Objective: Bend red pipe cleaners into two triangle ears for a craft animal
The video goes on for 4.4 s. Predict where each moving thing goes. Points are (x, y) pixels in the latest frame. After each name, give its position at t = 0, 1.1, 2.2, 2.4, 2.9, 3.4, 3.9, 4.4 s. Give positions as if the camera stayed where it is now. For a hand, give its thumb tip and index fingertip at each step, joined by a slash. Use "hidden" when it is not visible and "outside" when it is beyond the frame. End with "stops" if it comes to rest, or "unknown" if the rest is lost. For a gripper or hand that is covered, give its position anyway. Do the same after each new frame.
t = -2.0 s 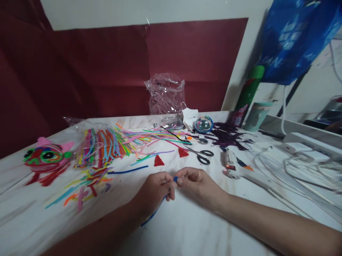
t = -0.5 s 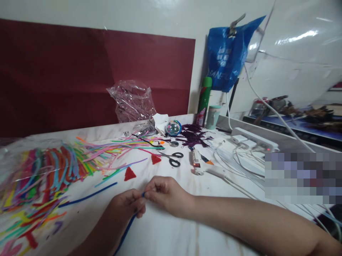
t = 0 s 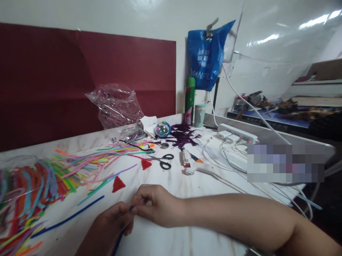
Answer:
blue pipe cleaner with coiled end: (127, 220) (129, 222) (126, 227) (129, 226) (122, 231) (122, 237) (121, 206) (110, 223)
left hand: (135, 211)/(127, 226) (137, 216)/(128, 230) (135, 215)/(129, 229) (137, 216)/(131, 229) (133, 215)/(130, 227) (134, 218)/(130, 231) outside (127, 209)/(128, 223)
right hand: (132, 212)/(134, 212) (138, 214)/(139, 216) (135, 212)/(138, 214) (139, 214)/(139, 214) (130, 211)/(134, 212) (129, 214)/(135, 216) (137, 189)/(141, 190) (129, 208)/(134, 208)

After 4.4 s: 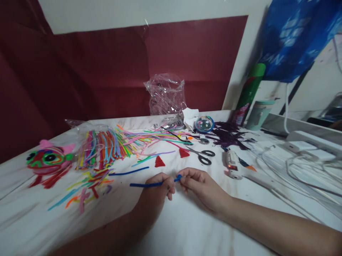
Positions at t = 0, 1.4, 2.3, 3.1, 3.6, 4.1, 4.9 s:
blue pipe cleaner with coiled end: (160, 183) (161, 183) (177, 190) (176, 183) (179, 194) (177, 184) (177, 182)
left hand: (172, 179)/(172, 190) (175, 179)/(171, 189) (177, 193)/(174, 196) (176, 188)/(172, 194) (176, 194)/(174, 201) (176, 188)/(174, 193) (174, 185)/(174, 190)
right hand: (179, 178)/(180, 181) (179, 178)/(180, 179) (183, 190)/(182, 195) (177, 183)/(179, 187) (185, 192)/(182, 196) (177, 184)/(180, 188) (178, 184)/(178, 185)

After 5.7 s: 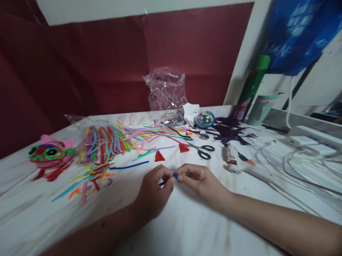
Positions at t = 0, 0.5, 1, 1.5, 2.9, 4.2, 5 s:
right hand: (176, 176)/(175, 178) (182, 179)/(181, 184) (181, 181)/(179, 187) (178, 177)/(179, 183) stops

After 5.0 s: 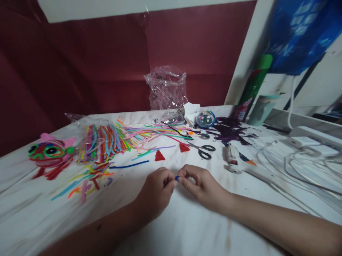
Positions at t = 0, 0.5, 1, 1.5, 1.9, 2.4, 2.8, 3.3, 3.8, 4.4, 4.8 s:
blue pipe cleaner with coiled end: (177, 178) (178, 188) (175, 177) (178, 186) (176, 176) (178, 183) (175, 176) (178, 180) (175, 175) (177, 182) (178, 185)
left hand: (173, 182)/(172, 186) (173, 187)/(176, 194) (172, 180)/(172, 185) (173, 185)/(175, 193) (172, 179)/(172, 184) (173, 184)/(174, 192) (172, 179)/(171, 184) (172, 183)/(173, 189) (172, 178)/(171, 183) (172, 182)/(173, 189) (171, 185)/(174, 191)
right hand: (180, 177)/(180, 183) (183, 186)/(181, 192) (177, 178)/(179, 181) (183, 184)/(182, 191) (177, 178)/(179, 180) (184, 183)/(181, 189) (178, 176)/(176, 178) (181, 179)/(182, 185) (177, 178)/(178, 179) (183, 183)/(182, 189) (184, 184)/(182, 190)

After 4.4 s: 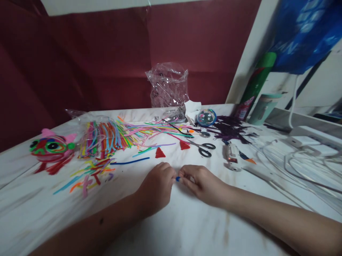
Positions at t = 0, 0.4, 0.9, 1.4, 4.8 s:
blue pipe cleaner with coiled end: (177, 178) (178, 181) (176, 171) (177, 180) (174, 174)
left hand: (172, 178)/(173, 185) (171, 181)/(174, 187) (174, 173)/(172, 178) (173, 180)/(174, 187) (169, 178)/(169, 181)
right hand: (183, 180)/(182, 185) (184, 181)/(182, 186) (179, 175)/(181, 177) (183, 180)/(182, 187) (175, 177)/(179, 181)

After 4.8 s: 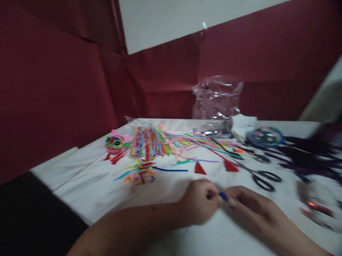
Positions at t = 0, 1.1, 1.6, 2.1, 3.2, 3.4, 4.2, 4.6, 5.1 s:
blue pipe cleaner with coiled end: (223, 196) (224, 195) (226, 202) (224, 200) (221, 196) (227, 196) (225, 195) (226, 196) (229, 212)
left hand: (216, 199)/(216, 202) (220, 199)/(219, 203) (228, 210)/(226, 211) (228, 209)/(225, 212) (222, 200)/(220, 204) (225, 202)/(224, 207) (221, 199)/(221, 203) (225, 201)/(223, 206) (225, 213)/(228, 220)

